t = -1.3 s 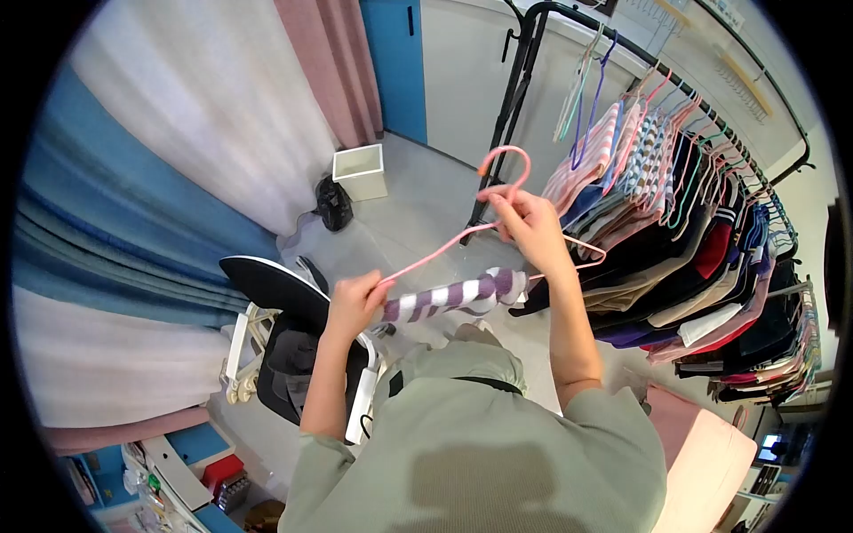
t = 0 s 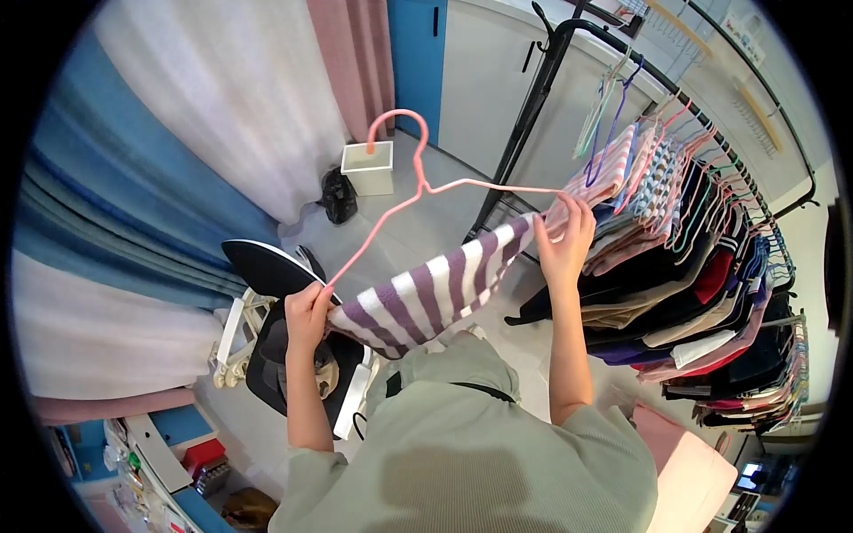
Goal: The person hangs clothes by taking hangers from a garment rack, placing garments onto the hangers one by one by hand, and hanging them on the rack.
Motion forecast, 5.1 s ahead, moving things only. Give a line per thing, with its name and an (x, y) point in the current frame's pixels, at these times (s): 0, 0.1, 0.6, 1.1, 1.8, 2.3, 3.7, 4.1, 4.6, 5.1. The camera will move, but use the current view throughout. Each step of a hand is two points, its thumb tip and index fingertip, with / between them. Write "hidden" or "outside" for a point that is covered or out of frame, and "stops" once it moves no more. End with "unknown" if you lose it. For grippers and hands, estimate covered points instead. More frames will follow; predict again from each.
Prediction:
pink plastic hanger: (424, 193) (444, 198) (509, 214) (521, 223) (476, 212) (509, 218) (594, 229) (583, 208) (568, 191) (568, 185)
purple and white striped towel: (433, 290) (433, 293) (447, 279) (458, 279) (455, 270) (486, 240) (590, 228) (574, 213) (554, 201) (548, 194)
bunch of empty hangers: (602, 120) (602, 120) (602, 120) (602, 120) (602, 120) (602, 120) (623, 102) (619, 97) (612, 79) (598, 69)
left hand: (331, 286)/(321, 305) (340, 283)/(328, 301) (341, 277)/(353, 269) (364, 274)/(373, 269) (385, 267)/(384, 242) (495, 322)/(505, 307) (593, 151)/(594, 116) (597, 132)/(592, 134) (585, 112)/(575, 113) (575, 100)/(566, 103)
right hand: (542, 216)/(565, 195) (519, 224)/(537, 189) (537, 220)/(536, 223) (547, 230)/(547, 235) (509, 250)/(496, 240) (501, 241)/(500, 217) (607, 263)/(596, 250) (592, 245)/(582, 234) (569, 221)/(562, 211) (563, 212)/(563, 200)

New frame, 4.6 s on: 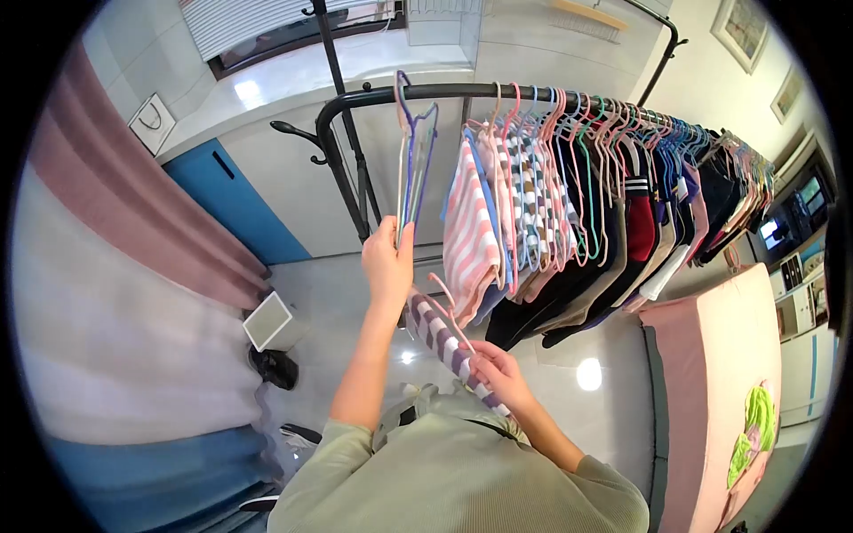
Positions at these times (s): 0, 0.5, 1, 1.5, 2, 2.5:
pink plastic hanger: (453, 322) (448, 319) (456, 261) (454, 166) (457, 156) (485, 159)
purple and white striped towel: (446, 346) (436, 346) (435, 306) (439, 245) (449, 217) (473, 200)
bunch of empty hangers: (413, 160) (388, 159) (379, 169) (392, 164) (393, 160) (416, 171)
left hand: (410, 225)/(401, 233) (390, 222)/(384, 230) (387, 231)/(384, 237) (394, 230)/(383, 214) (416, 230)/(388, 199) (516, 267)/(504, 235)
right hand: (474, 358)/(461, 345) (463, 357)/(454, 336) (455, 288)/(452, 261) (453, 189)/(446, 165) (455, 187)/(458, 161) (486, 188)/(491, 158)

